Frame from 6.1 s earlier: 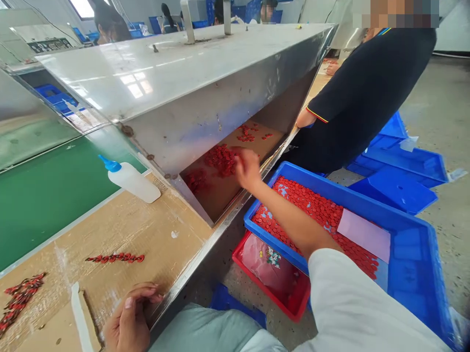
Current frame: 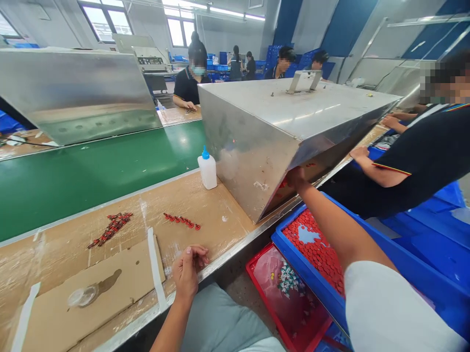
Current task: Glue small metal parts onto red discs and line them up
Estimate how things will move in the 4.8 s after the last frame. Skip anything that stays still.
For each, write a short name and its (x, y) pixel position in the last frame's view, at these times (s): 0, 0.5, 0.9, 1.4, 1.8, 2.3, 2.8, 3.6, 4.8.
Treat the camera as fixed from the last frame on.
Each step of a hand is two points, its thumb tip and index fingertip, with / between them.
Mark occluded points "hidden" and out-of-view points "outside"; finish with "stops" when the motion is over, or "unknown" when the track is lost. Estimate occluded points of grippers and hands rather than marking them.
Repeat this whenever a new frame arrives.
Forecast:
left hand: (191, 250)/(203, 255) (189, 273)/(203, 263) (135, 324)/(131, 315) outside outside outside outside outside outside

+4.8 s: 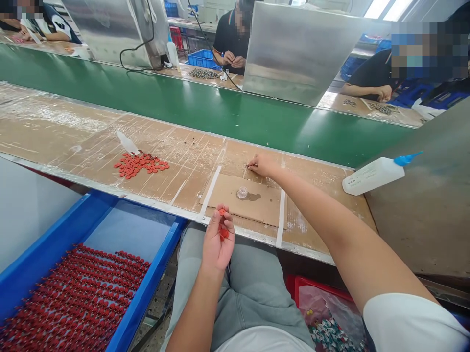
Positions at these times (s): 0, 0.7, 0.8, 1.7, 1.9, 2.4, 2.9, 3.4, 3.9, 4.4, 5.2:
handful of red discs: (224, 232) (217, 205) (218, 208) (218, 217) (220, 217) (222, 217) (224, 216) (224, 217) (223, 216) (224, 217) (229, 224)
red disc: (222, 211) (216, 182) (216, 187) (221, 198) (223, 198) (225, 198) (226, 197) (226, 198) (226, 198) (227, 198) (232, 203)
small red and metal part: (248, 166) (264, 179) (266, 181) (262, 185) (263, 182) (248, 181) (245, 184) (244, 185) (243, 185) (254, 179) (238, 198)
left hand: (217, 214)/(220, 206) (212, 187)/(213, 180) (213, 190)/(214, 184) (219, 201)/(218, 195) (221, 202)/(220, 195) (222, 201)/(223, 196) (224, 200)/(224, 196) (224, 200)/(224, 196) (223, 201)/(223, 196) (226, 201)/(225, 195) (229, 205)/(231, 201)
right hand: (249, 168)/(248, 168) (265, 181)/(262, 181) (266, 184)/(264, 183) (261, 187)/(258, 188) (260, 184)/(261, 182) (249, 185)/(248, 181) (246, 187)/(244, 185) (245, 188)/(243, 186) (245, 188)/(243, 186) (256, 179)/(257, 175) (240, 205)/(242, 196)

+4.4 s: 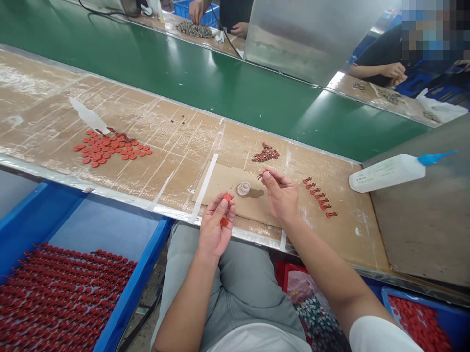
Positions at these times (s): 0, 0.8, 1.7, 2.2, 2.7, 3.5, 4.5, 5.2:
handful of red discs: (224, 222) (231, 233) (227, 230) (226, 231) (230, 233) (231, 234) (237, 234) (239, 238)
red disc: (228, 198) (233, 207) (229, 206) (228, 207) (234, 209) (239, 209) (246, 209) (252, 216)
small red and metal part: (261, 175) (243, 204) (235, 203) (235, 206) (241, 206) (247, 204) (255, 203) (258, 211)
left hand: (226, 202)/(224, 194) (231, 208)/(233, 203) (227, 207)/(228, 202) (228, 209)/(229, 204) (233, 210)/(232, 204) (239, 213)/(236, 209) (241, 211)/(241, 208) (245, 220)/(240, 218)
right hand: (265, 175)/(265, 169) (246, 212)/(250, 201) (239, 211)/(242, 202) (239, 214)/(241, 204) (243, 214)/(245, 205) (246, 210)/(250, 202) (251, 210)/(256, 200) (251, 218)/(255, 210)

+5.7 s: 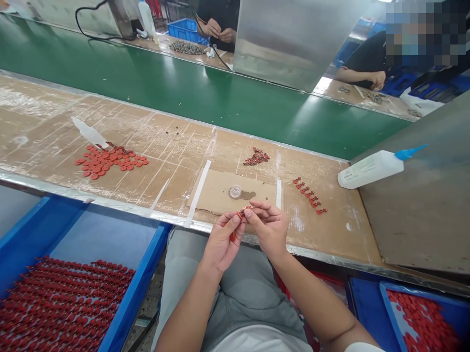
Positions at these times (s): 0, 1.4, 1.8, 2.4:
red disc: (241, 213) (332, 216) (328, 218) (328, 218)
small red and metal part: (248, 208) (339, 216) (332, 217) (332, 217)
left hand: (238, 217)/(236, 214) (237, 215)/(245, 210) (236, 214)/(253, 208) (235, 217)/(249, 210)
right hand: (248, 212)/(251, 202) (335, 222)/(342, 217) (254, 253)/(255, 234) (248, 241)/(254, 219)

